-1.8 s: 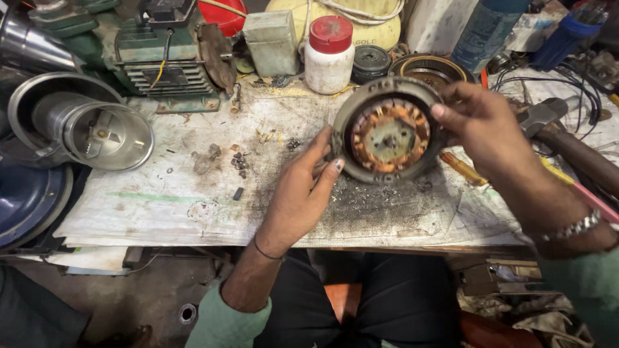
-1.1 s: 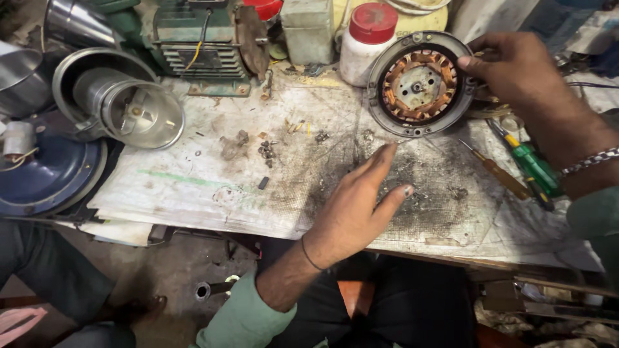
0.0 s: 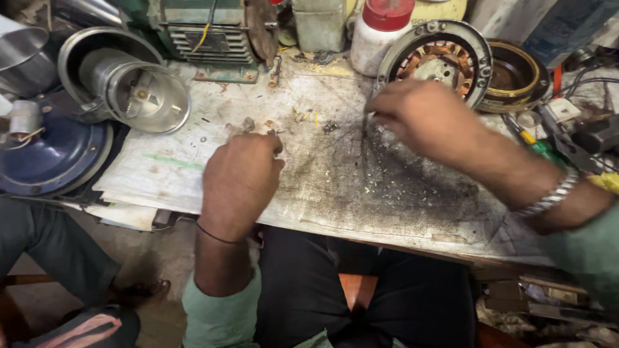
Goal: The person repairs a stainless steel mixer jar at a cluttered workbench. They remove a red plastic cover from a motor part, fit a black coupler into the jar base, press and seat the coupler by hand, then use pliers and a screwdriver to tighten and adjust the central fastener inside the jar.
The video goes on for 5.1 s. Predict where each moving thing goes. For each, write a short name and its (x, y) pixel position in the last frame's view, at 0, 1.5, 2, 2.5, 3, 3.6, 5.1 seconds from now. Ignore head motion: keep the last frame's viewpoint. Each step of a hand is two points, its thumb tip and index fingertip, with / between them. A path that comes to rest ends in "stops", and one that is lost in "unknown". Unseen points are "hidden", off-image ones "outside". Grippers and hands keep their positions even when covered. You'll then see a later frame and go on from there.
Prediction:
bunch of small screws: (330, 127) (326, 120) hidden hidden hidden (335, 77) (335, 77)
left hand: (279, 164)/(276, 157) (282, 161)/(277, 144) (290, 167)/(284, 144) (275, 161)/(270, 143) (270, 157)/(266, 135) (269, 143)/(283, 137) (257, 122)/(259, 122)
right hand: (377, 122)/(371, 111) (342, 135)/(339, 131) (346, 145)/(338, 133) (340, 96)/(337, 88) (327, 66)/(324, 64) (355, 65)/(339, 56) (463, 226)/(475, 201)

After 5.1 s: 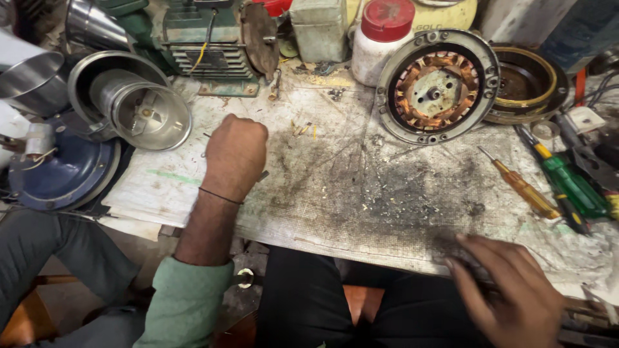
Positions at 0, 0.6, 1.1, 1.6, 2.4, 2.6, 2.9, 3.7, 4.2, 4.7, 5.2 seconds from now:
amber-handled screwdriver: (521, 188) (521, 188) (521, 188) (521, 188) (521, 188) (521, 188) (521, 188) (521, 188) (532, 195) (518, 213) (498, 229)
left hand: (253, 146)/(256, 145) (416, 145)/(422, 70) (436, 136)/(427, 40) (436, 132)/(462, 34) (433, 116)/(450, 44) (444, 118)/(464, 23) (412, 154)/(383, 88) outside/(61, 110) (278, 145)/(336, 144) (281, 146)/(327, 138) (272, 137)/(312, 141)
right hand: (454, 263)/(466, 238) (503, 180)/(518, 134) (536, 219)/(584, 166) (559, 228)/(606, 165) (577, 236)/outside (573, 232)/(617, 166) (581, 238)/outside (579, 243)/(604, 169) (553, 211)/(563, 187) (520, 214)/(522, 195) (510, 234)/(507, 213)

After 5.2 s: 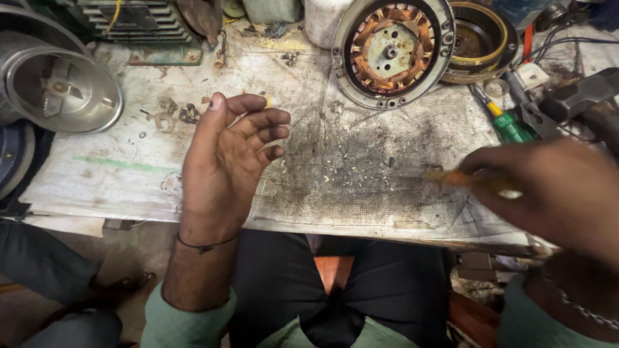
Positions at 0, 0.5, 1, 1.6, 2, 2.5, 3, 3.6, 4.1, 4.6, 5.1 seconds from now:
amber-handled screwdriver: (457, 179) (432, 175) (400, 182) (365, 189) (382, 145) (367, 148) (251, 103) (255, 74) (310, 75) (336, 105) (336, 105)
small steel mixer jar with black base: hidden hidden hidden hidden hidden hidden hidden hidden outside outside (145, 191)
left hand: (212, 101)/(261, 104) (217, 101)/(262, 106) (216, 101)/(262, 102) (186, 94)/(225, 97) (178, 96)/(218, 97) (164, 97)/(197, 92) (110, 132)/(127, 115) (126, 126)/(143, 115) (275, 158)/(215, 114) (140, 241)/(81, 203) (214, 216)/(220, 190)
right hand: (466, 188)/(462, 168) (440, 185)/(442, 181) (448, 162)/(470, 167) (370, 199)/(377, 186) (378, 154)/(398, 157) (384, 165)/(396, 151) (274, 108)/(238, 102) (278, 79)/(275, 68) (320, 99)/(326, 74) (354, 172)/(367, 135) (371, 197)/(373, 160)

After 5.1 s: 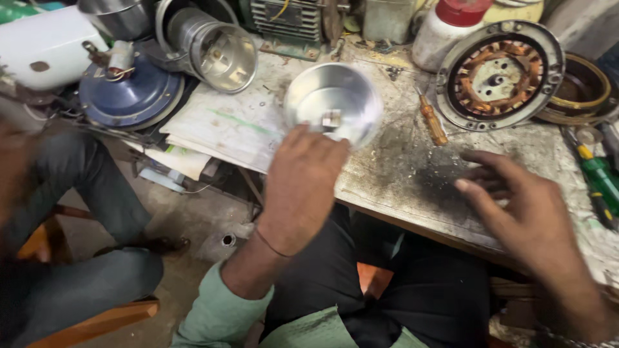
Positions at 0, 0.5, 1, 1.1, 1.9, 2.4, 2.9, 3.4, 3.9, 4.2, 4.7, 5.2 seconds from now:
small steel mixer jar with black base: (333, 108) (534, 146) (488, 153) (501, 148) (532, 161) (597, 156) (557, 196) (556, 158) (559, 157) (556, 156) (552, 154) (555, 175)
left hand: (335, 160)/(345, 141) (478, 217)/(496, 194) (463, 179)/(449, 158) (453, 177)/(458, 153) (476, 188)/(496, 143) (448, 135)/(445, 116) (498, 265)/(517, 135) (497, 231)/(513, 130) (500, 232)/(517, 134) (498, 230)/(516, 133) (497, 226)/(508, 127) (498, 244)/(522, 142)
right hand: (459, 186)/(465, 158) (535, 162)/(500, 147) (543, 185)/(490, 156) (543, 200)/(504, 169) (492, 231)/(553, 159) outside/(600, 151) (540, 185)/(518, 169) (510, 197)/(527, 176) (504, 196)/(520, 173) (503, 197)/(522, 175) (505, 193)/(520, 174) (498, 214)/(522, 183)

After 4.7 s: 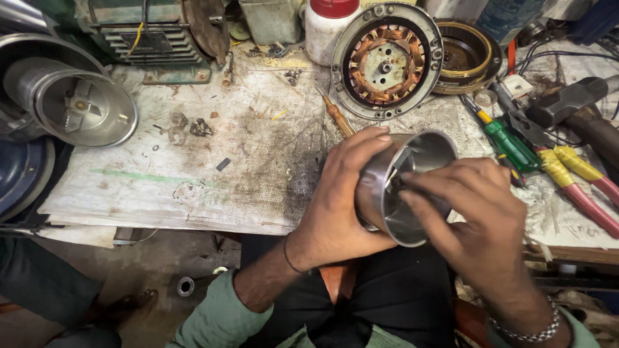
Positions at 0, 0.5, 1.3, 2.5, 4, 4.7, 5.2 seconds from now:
small steel mixer jar with black base: (406, 188) (418, 206) (416, 199) stops
left hand: (408, 235)/(382, 142) (411, 256)/(396, 157) (413, 248)/(392, 152) (414, 243)/(392, 149) (412, 249)/(399, 152) (409, 249)/(399, 146) (409, 248)/(400, 146)
right hand: (409, 197)/(415, 178) (407, 221)/(419, 186) (409, 207)/(420, 179) stops

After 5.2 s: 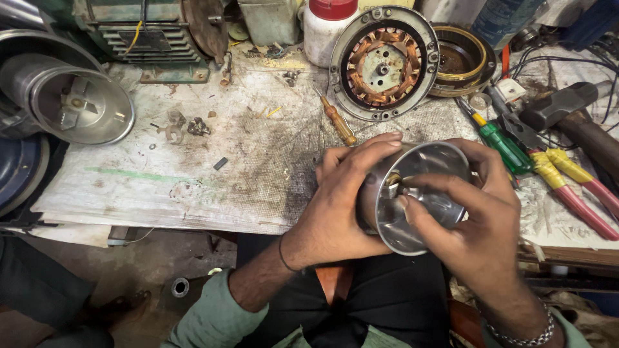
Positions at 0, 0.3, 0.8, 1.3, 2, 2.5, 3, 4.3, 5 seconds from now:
left hand: (405, 246)/(397, 145) (407, 243)/(394, 144) (416, 240)/(393, 145) stops

